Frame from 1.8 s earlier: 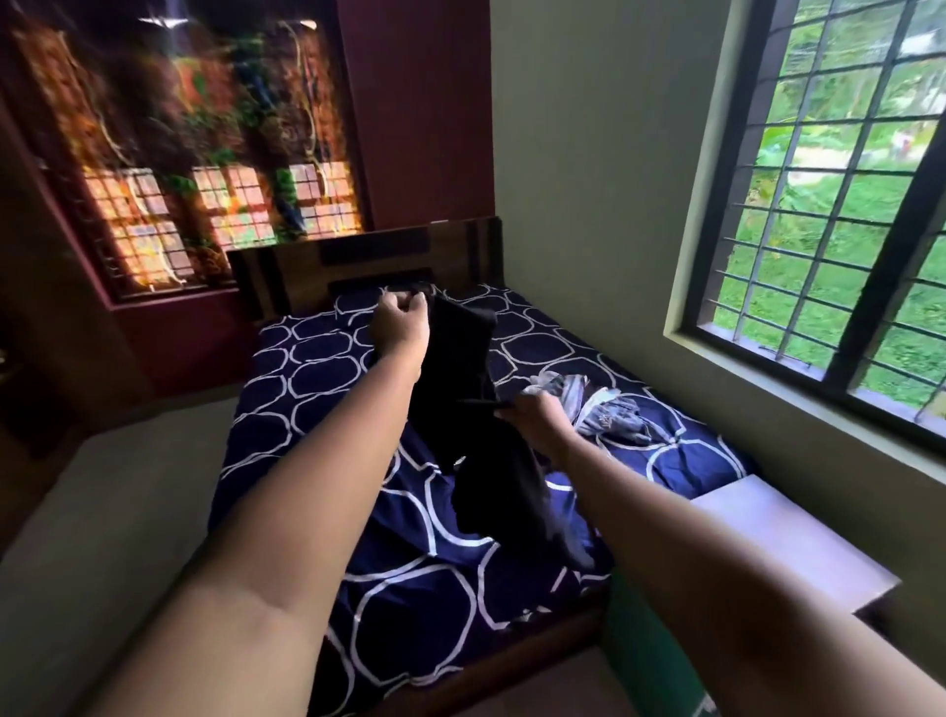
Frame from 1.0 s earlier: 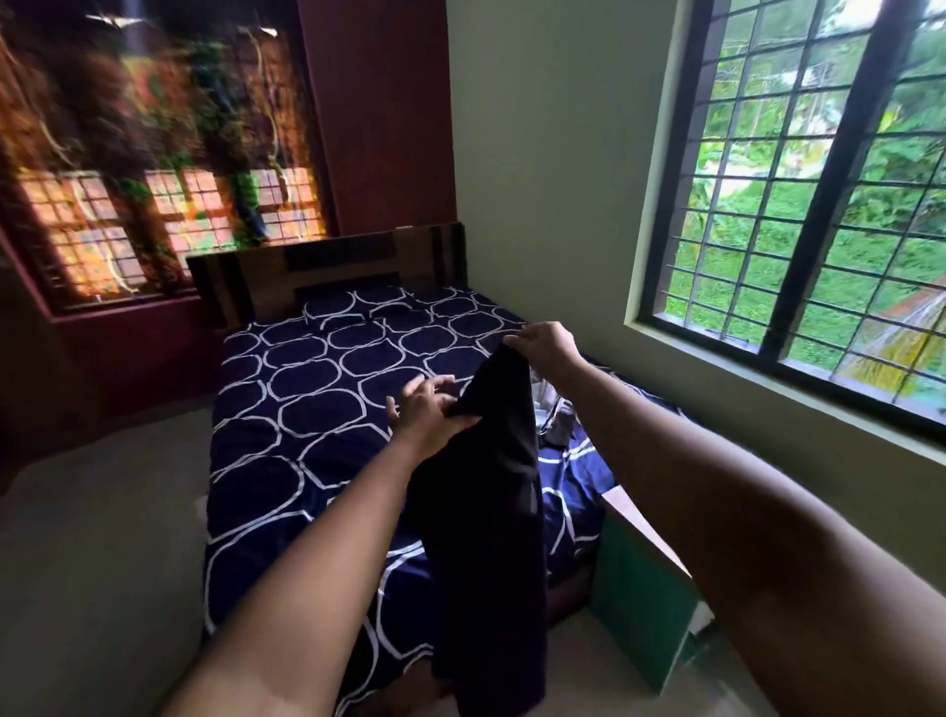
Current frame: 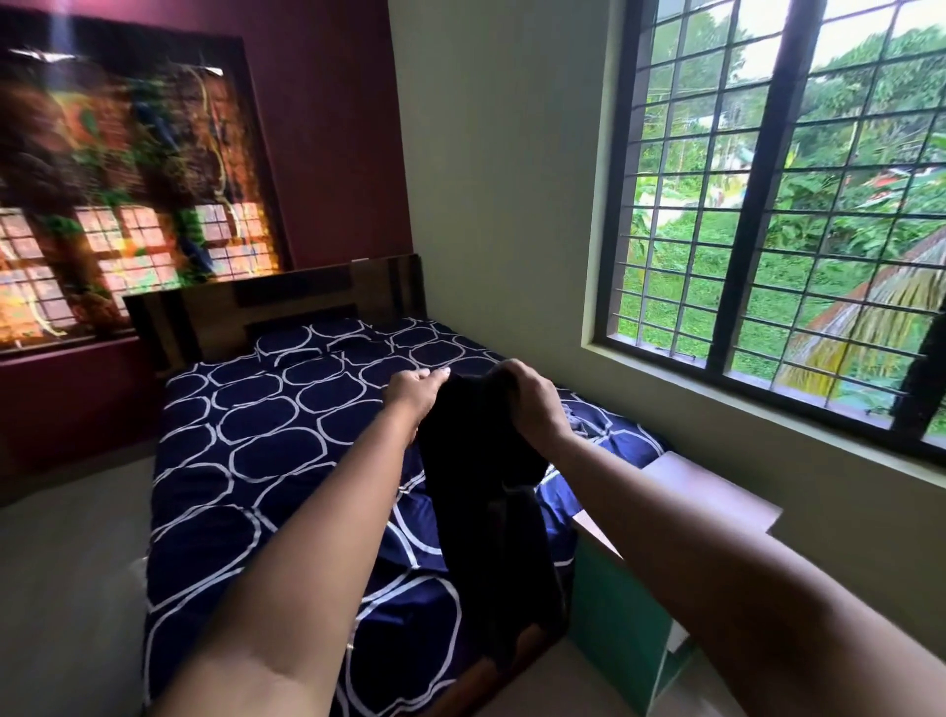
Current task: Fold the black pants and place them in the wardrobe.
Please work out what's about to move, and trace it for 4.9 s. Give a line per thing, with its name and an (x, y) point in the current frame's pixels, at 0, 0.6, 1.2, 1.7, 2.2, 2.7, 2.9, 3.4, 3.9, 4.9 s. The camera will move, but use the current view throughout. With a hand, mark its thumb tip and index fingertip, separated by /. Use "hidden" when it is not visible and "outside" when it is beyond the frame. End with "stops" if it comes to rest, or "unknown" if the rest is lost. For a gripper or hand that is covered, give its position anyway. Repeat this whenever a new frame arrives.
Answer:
black pants: (488, 503) (525, 513) (505, 526) (491, 484) (447, 492) (463, 541) (477, 543) (498, 538) (457, 536) (385, 570)
left hand: (456, 367)/(446, 386) (505, 461)/(492, 412) (493, 366)/(484, 382) (490, 325)/(492, 332) (405, 290)/(419, 302) (400, 376)/(383, 387) (459, 391)/(460, 399) (463, 374)/(465, 381) (416, 343)/(428, 352) (305, 353)/(320, 369)
right hand: (507, 389)/(491, 374) (524, 376)/(518, 380) (532, 388)/(533, 386) (523, 454)/(532, 437) (502, 500)/(498, 483) (531, 406)/(549, 406) (473, 396)/(483, 384) (485, 406)/(472, 387) (483, 429)/(487, 373) (436, 416)/(421, 380)

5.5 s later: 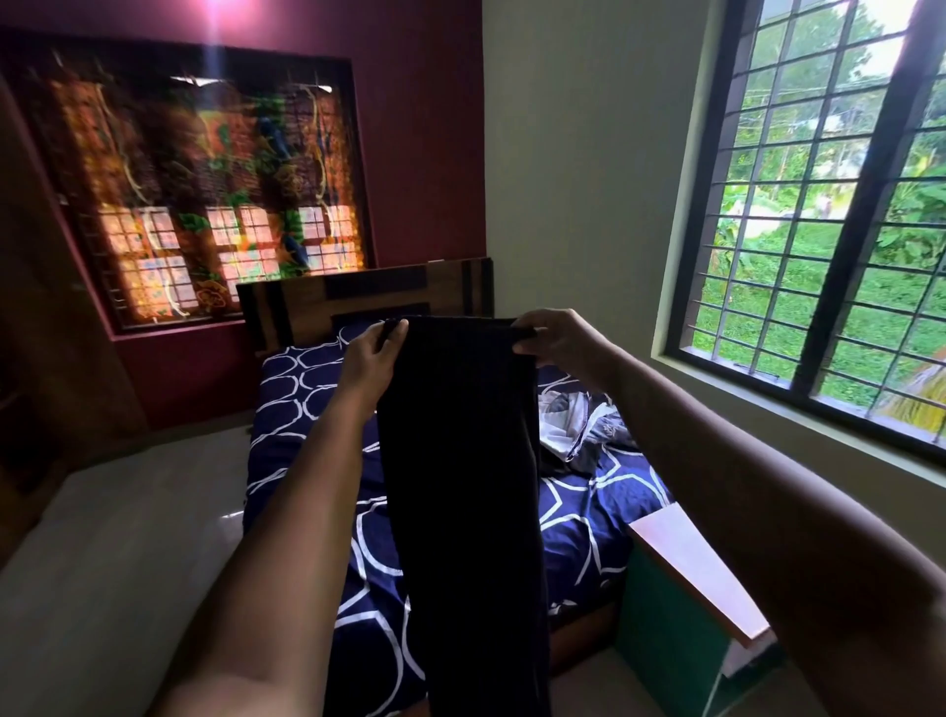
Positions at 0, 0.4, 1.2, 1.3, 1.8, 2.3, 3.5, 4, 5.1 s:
black pants: (466, 517) (488, 530) (559, 516) (571, 517) (544, 479) (480, 436) (465, 484) (467, 503) (469, 510)
left hand: (405, 320)/(412, 330) (439, 365)/(430, 352) (509, 440)/(507, 435) (518, 456)/(515, 451) (488, 376)/(483, 377) (431, 345)/(432, 342) (442, 449)/(432, 435) (459, 506)/(445, 496) (456, 557)/(448, 565)
right hand: (520, 355)/(514, 332) (545, 374)/(524, 352) (595, 417)/(581, 415) (601, 432)/(586, 432) (556, 373)/(544, 367) (491, 340)/(482, 335) (461, 434)/(456, 418) (484, 495)/(486, 482) (528, 546)/(533, 550)

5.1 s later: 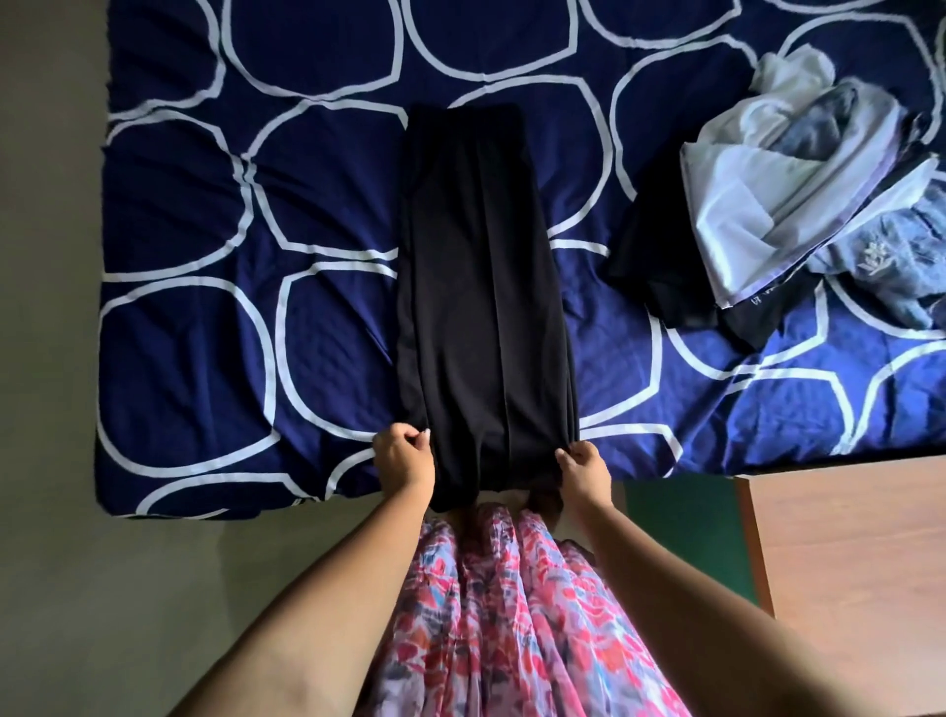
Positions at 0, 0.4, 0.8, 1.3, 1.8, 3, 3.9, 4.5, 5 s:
black pants: (485, 340) (489, 344) (493, 345) (490, 339) (491, 342) (515, 528) (513, 684) (515, 700) outside
left hand: (429, 431)/(415, 436) (425, 446)/(412, 454) (439, 455)/(416, 448) (449, 442)/(423, 432) (444, 489)/(429, 488) (471, 708)/(461, 693) outside outside outside
right hand: (557, 453)/(563, 453) (549, 465)/(559, 468) (579, 468)/(584, 466) (555, 445)/(569, 443) (558, 480)/(563, 469) outside/(578, 672) outside outside outside

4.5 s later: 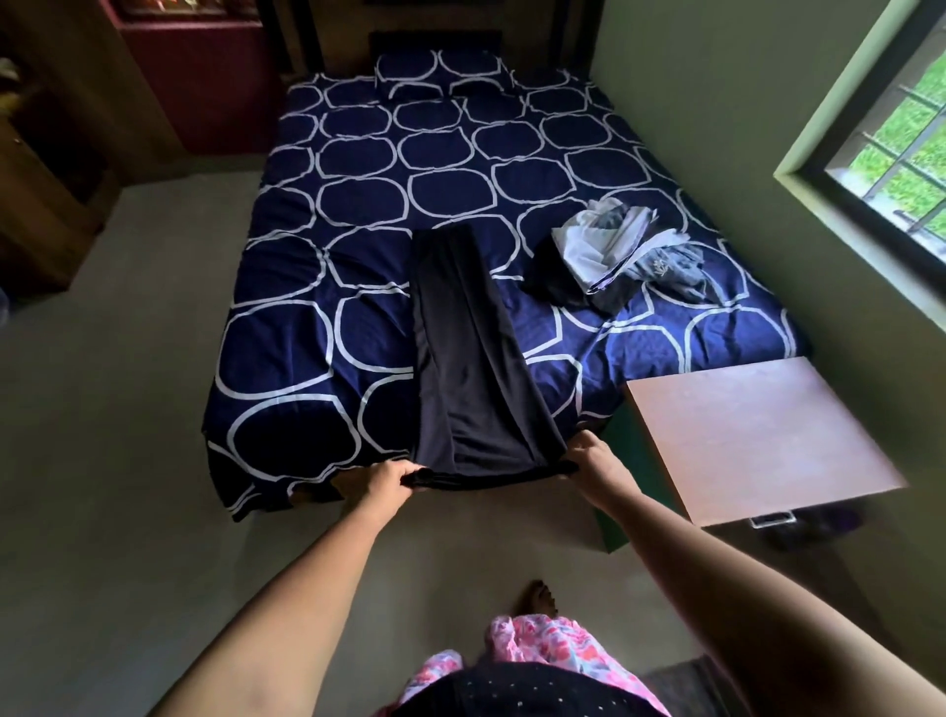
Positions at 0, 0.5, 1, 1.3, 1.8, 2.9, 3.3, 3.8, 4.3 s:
black pants: (473, 370) (474, 414) (474, 369) (481, 318) (470, 299) (465, 324) (465, 326) (464, 330) (474, 351)
left hand: (423, 491)/(422, 480) (431, 537)/(409, 540) (431, 340)/(418, 359) (431, 278)/(423, 298) (422, 238)/(416, 240) (450, 349)/(450, 323) (417, 361)/(408, 365) (435, 391)/(424, 400) (440, 417)/(430, 426)
right hand: (560, 481)/(559, 468) (573, 540)/(576, 525) (557, 342)/(562, 337) (541, 282)/(546, 276) (514, 244)/(518, 241) (499, 328)/(505, 319) (526, 359)/(530, 374) (513, 383)/(515, 385) (544, 411)/(536, 408)

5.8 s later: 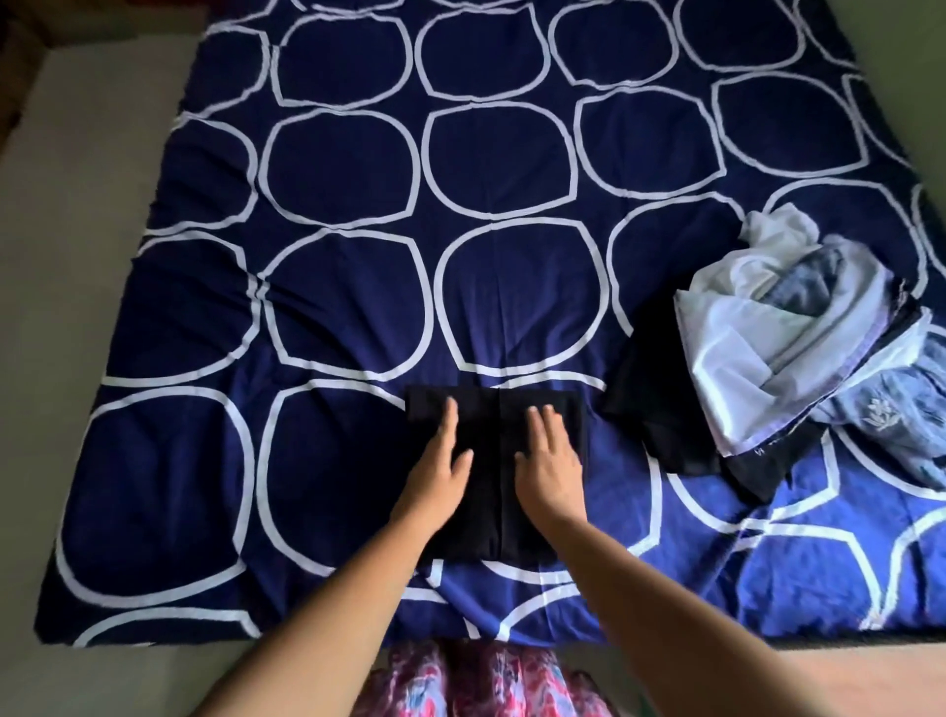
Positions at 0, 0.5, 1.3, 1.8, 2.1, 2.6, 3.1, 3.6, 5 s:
black pants: (495, 473) (496, 470) (496, 497) (494, 517) (548, 417) (518, 401) hidden hidden outside
left hand: (467, 455)/(453, 410) (470, 503)/(462, 458) (492, 469)/(483, 404) (482, 494)/(479, 425) (422, 415)/(422, 321) outside unknown
right hand: (517, 459)/(526, 416) (516, 483)/(530, 442) (502, 473)/(514, 410) (515, 506)/(529, 458) (583, 432)/(567, 353) (497, 274)/(485, 73) unknown

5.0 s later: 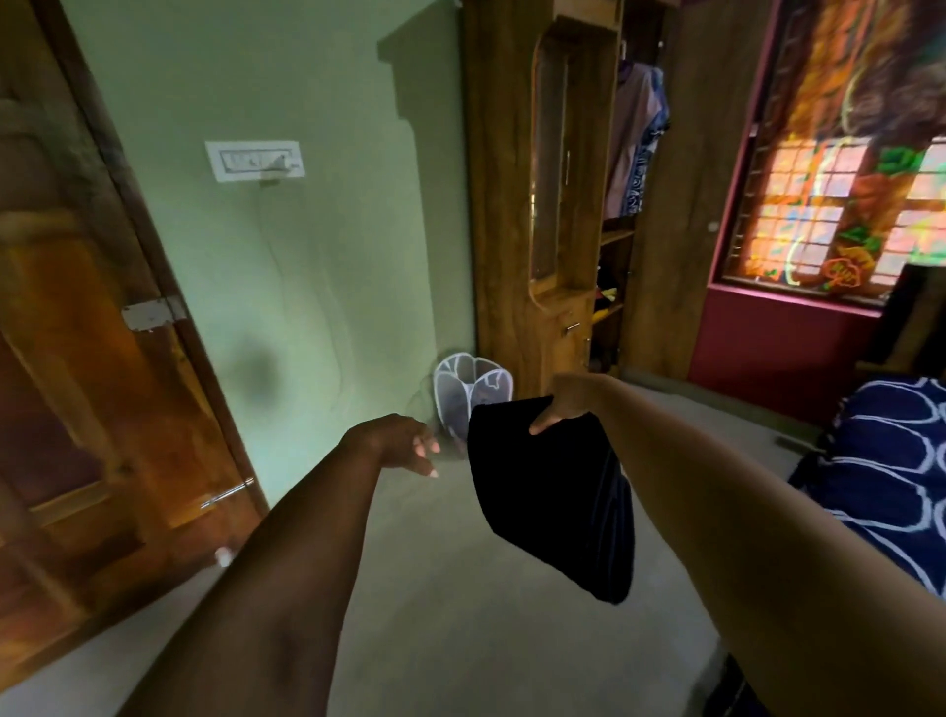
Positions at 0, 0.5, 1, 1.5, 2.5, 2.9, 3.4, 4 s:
black pants: (554, 491) (575, 393) (684, 385) (800, 339) (855, 297) (832, 272) (769, 258) (679, 239)
left hand: (437, 471)/(437, 448) (495, 361)/(497, 352) (614, 336)/(620, 329) (737, 305)/(742, 299) (796, 281)/(801, 278) (779, 267)/(780, 265) (721, 255)/(720, 253) (657, 234)/(650, 228)
right hand: (533, 423)/(545, 389) (570, 362)/(590, 356) (685, 347)/(707, 342) (802, 310)/(819, 305) (862, 274)/(867, 272) (834, 256)/(839, 256) (763, 242)/(767, 240) (676, 229)/(674, 229)

